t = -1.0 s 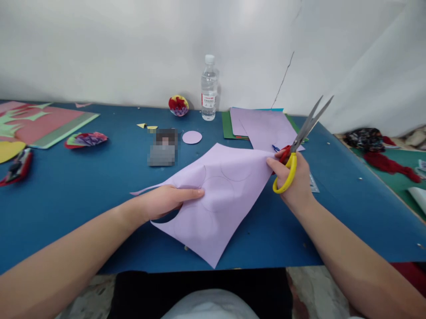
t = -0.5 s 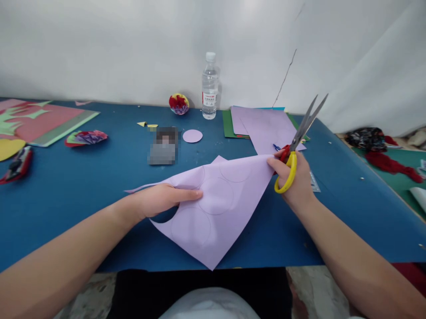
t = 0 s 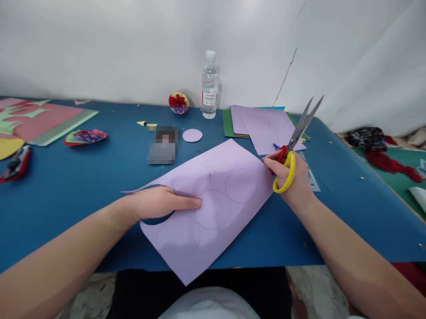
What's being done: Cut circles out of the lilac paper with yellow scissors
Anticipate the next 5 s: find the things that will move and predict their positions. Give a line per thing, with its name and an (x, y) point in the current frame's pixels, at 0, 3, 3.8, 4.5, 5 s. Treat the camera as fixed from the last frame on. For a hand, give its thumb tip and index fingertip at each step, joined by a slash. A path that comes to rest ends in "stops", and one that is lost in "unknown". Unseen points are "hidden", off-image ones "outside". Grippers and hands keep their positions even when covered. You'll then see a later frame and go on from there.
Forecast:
lilac paper sheet with drawn circles: (208, 200) (211, 190) (223, 181) (200, 138) (208, 153)
scissors with yellow and red handles: (290, 149) (292, 147) (309, 144) (274, 156) (271, 158)
left hand: (207, 201)/(191, 216) (196, 178)/(200, 191) (204, 187)/(206, 190) (183, 157)/(177, 179) (216, 192)/(195, 202)
right hand: (264, 159)/(269, 160) (264, 160)/(275, 157) (273, 152)/(286, 151) (259, 164)/(256, 167) (241, 172)/(254, 167)

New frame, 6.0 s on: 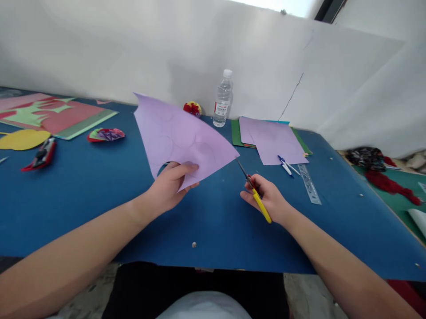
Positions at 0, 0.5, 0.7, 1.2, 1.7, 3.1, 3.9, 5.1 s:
lilac paper sheet with drawn circles: (181, 142) (176, 142) (175, 150) (166, 147) (180, 151) (192, 155) (197, 164) (204, 168)
scissors with yellow and red handles: (253, 188) (248, 194) (244, 199) (241, 202) (242, 201) (228, 181) (230, 191) (235, 191)
left hand: (202, 166)/(198, 168) (204, 167)/(202, 170) (203, 167)/(203, 165) (204, 171)/(200, 173) (197, 157)/(192, 160) (216, 156)/(218, 158) (217, 168)/(216, 167) (229, 169)/(223, 198)
right hand: (237, 196)/(249, 192) (233, 204)/(251, 197) (232, 211)/(249, 203) (229, 220)/(246, 207) (230, 216)/(247, 205) (219, 183)/(219, 189) (218, 197)/(219, 199) (230, 193)/(221, 201)

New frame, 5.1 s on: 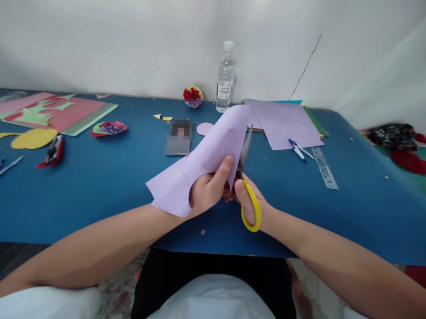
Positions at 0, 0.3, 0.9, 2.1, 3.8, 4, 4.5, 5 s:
left hand: (234, 154)/(229, 185) (235, 154)/(229, 192) (234, 155)/(228, 189) (229, 157)/(226, 187) (227, 155)/(224, 167) unknown

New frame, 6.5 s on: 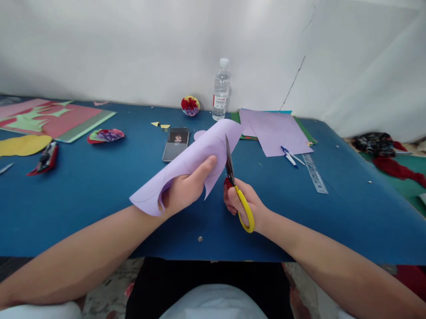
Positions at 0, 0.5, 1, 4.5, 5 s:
lilac paper sheet with drawn circles: (190, 158) (189, 158) (189, 157) (187, 141) (185, 140)
left hand: (213, 155)/(211, 154) (216, 157)/(212, 152) (215, 155)/(212, 152) (203, 145)/(200, 149) (203, 144)/(199, 153)

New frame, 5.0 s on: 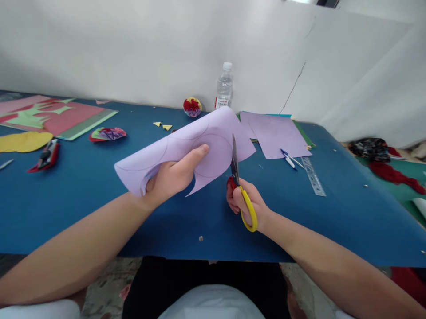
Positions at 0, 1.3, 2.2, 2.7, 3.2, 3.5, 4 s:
lilac paper sheet with drawn circles: (190, 141) (185, 137) (184, 135) (183, 134) (182, 133) stops
left hand: (208, 145)/(203, 154) (199, 151)/(206, 147) unknown
right hand: (231, 187)/(230, 196) (230, 190)/(231, 198) (227, 191)/(231, 199) (226, 190)/(230, 199) (223, 189)/(229, 199) stops

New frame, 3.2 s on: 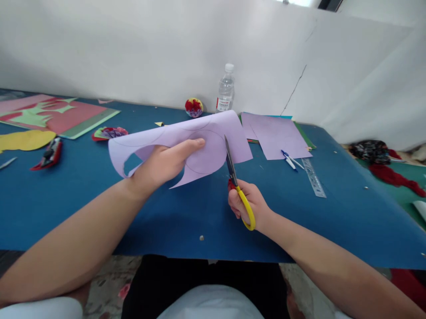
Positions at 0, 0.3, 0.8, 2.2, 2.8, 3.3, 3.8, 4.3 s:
lilac paper sheet with drawn circles: (184, 133) (184, 133) (182, 132) (176, 131) (174, 130) (173, 133) (178, 136) (180, 141)
right hand: (224, 189)/(230, 199) (222, 189)/(231, 198) (222, 190)/(232, 199) (218, 194)/(231, 201) (218, 195)/(231, 201) (224, 194)/(232, 201) stops

